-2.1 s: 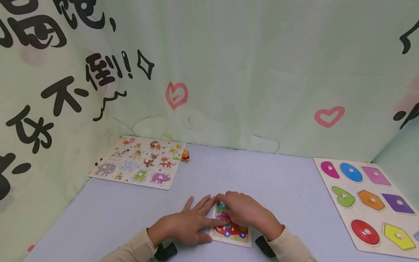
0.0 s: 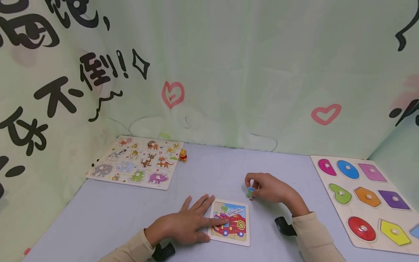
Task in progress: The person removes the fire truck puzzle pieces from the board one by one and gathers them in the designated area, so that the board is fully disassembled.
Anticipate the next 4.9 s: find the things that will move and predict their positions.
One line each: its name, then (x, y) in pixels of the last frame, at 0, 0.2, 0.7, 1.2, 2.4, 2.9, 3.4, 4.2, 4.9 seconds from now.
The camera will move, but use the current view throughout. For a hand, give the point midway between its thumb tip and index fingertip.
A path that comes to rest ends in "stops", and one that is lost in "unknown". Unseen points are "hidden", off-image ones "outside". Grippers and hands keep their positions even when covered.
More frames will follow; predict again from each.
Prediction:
puzzle edge piece with sky and leaves: (230, 209) (230, 209) (230, 209) (230, 209) (230, 209) (230, 209) (230, 209) (228, 206) (228, 201)
right hand: (253, 190) (254, 190) (253, 190) (253, 190) (231, 209) (232, 208) (232, 207) (231, 207) (231, 202)

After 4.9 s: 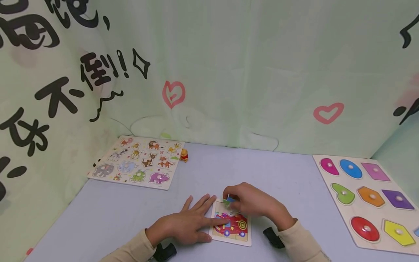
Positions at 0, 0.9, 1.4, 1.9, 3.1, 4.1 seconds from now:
puzzle edge piece with sky and leaves: (229, 201) (264, 193) stops
right hand: (233, 202) (267, 193) (266, 193) (267, 192) (244, 210) (242, 208)

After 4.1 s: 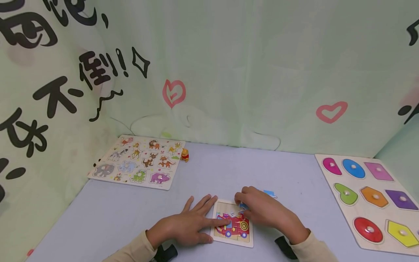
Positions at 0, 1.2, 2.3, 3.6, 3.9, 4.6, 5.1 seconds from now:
puzzle corner piece with white ladder: (243, 208) (286, 198) (281, 197) hidden (282, 197) stops
right hand: (244, 209) (289, 198) (285, 196) (259, 186) (231, 204) (218, 218) (215, 217)

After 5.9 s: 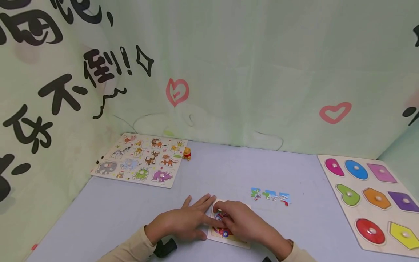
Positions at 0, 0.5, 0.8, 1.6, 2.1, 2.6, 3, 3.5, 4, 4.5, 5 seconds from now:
puzzle piece with red truck windshield: (219, 215) (231, 204) (255, 202) (253, 205) (253, 206) (255, 206) stops
right hand: (223, 214) (234, 201) (257, 202) (256, 204) (256, 203) (252, 199) (237, 213) (235, 218) (235, 218) (235, 215) (231, 215)

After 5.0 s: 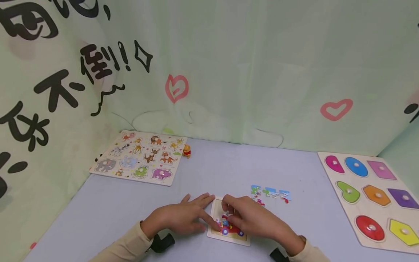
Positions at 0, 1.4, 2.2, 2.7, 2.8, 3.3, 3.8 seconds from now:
puzzle piece with red truck body and blue window: (227, 218) (272, 208) stops
right hand: (232, 213) (274, 201) (273, 201) (275, 197) (274, 196) (247, 218) (245, 221)

